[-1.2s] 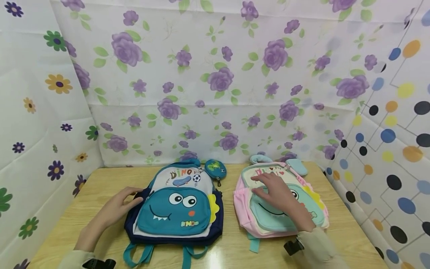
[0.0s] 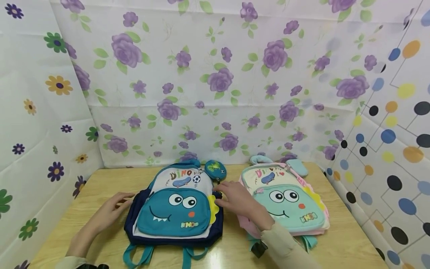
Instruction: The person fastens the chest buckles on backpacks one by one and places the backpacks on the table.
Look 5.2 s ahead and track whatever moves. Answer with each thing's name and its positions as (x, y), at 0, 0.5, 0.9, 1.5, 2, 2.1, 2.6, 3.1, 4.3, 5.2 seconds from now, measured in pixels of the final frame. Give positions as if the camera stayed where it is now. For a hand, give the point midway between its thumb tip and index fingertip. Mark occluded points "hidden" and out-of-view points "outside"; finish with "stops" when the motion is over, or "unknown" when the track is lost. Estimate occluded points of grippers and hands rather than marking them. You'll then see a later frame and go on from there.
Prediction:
navy and teal dinosaur backpack: (175, 205) (175, 205) (174, 204) (173, 204) (170, 202) (170, 202) (167, 199) (164, 197) (163, 195) (172, 194)
left hand: (134, 194) (133, 196) (136, 196) (138, 193) (138, 186) (137, 184) (136, 175) (137, 167) (160, 155) (177, 157)
right hand: (211, 194) (203, 198) (199, 202) (198, 205) (196, 205) (196, 205) (193, 207) (189, 211) (180, 213) (195, 199)

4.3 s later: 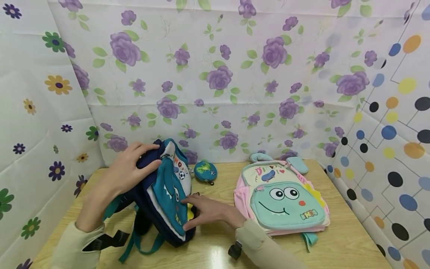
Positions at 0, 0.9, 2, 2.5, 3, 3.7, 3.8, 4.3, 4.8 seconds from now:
navy and teal dinosaur backpack: (163, 194) (172, 193) (184, 194) (189, 195) (192, 196) (198, 198) (198, 198) (203, 198) (209, 197)
left hand: (159, 153) (176, 156) (197, 152) (204, 152) (206, 151) (214, 154) (215, 155) (222, 156) (230, 159)
right hand: (181, 211) (196, 198) (213, 178) (219, 172) (220, 170) (222, 168) (222, 168) (225, 169) (232, 171)

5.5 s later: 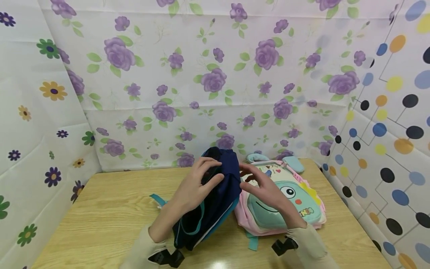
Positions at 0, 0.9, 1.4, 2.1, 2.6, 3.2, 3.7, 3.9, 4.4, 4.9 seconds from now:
navy and teal dinosaur backpack: (210, 199) (214, 198) (215, 199) (205, 203) (191, 207) (185, 208) stops
left hand: (220, 169) (176, 186) (173, 196) (164, 199) (156, 198) (152, 200) (149, 200) (145, 201) stops
right hand: (235, 172) (248, 172) (251, 175) (242, 189) (231, 202) (225, 207) (228, 205) (228, 200) (215, 199) (200, 199)

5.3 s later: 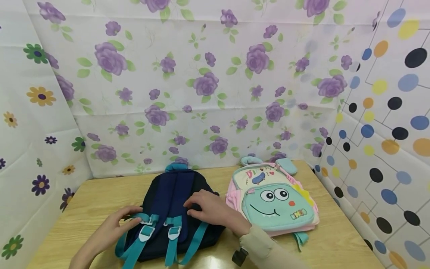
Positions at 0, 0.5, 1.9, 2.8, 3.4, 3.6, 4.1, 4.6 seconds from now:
left hand: (143, 210) (143, 211) (149, 216) (152, 213) (154, 210) (156, 209) (164, 214) (167, 217)
right hand: (185, 207) (173, 214) (170, 220) (181, 212) (186, 208) (187, 206) stops

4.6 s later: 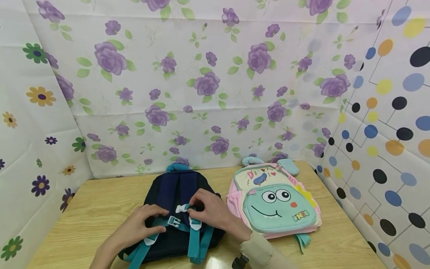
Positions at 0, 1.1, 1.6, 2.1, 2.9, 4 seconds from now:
left hand: (167, 218) (165, 210) (165, 209) (164, 208) (164, 208) (166, 218)

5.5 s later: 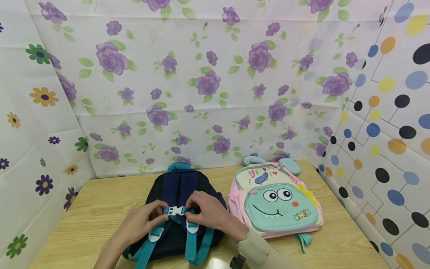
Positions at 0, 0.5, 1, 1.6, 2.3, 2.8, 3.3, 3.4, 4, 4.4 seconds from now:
left hand: (168, 212) (171, 213) (172, 214) (172, 218) (182, 212) (204, 209) (222, 208) (225, 208) (237, 205) (245, 204)
right hand: (185, 209) (184, 211) (186, 210) (200, 205) (228, 195) (243, 191) (255, 188) (258, 188) (273, 186) (284, 186)

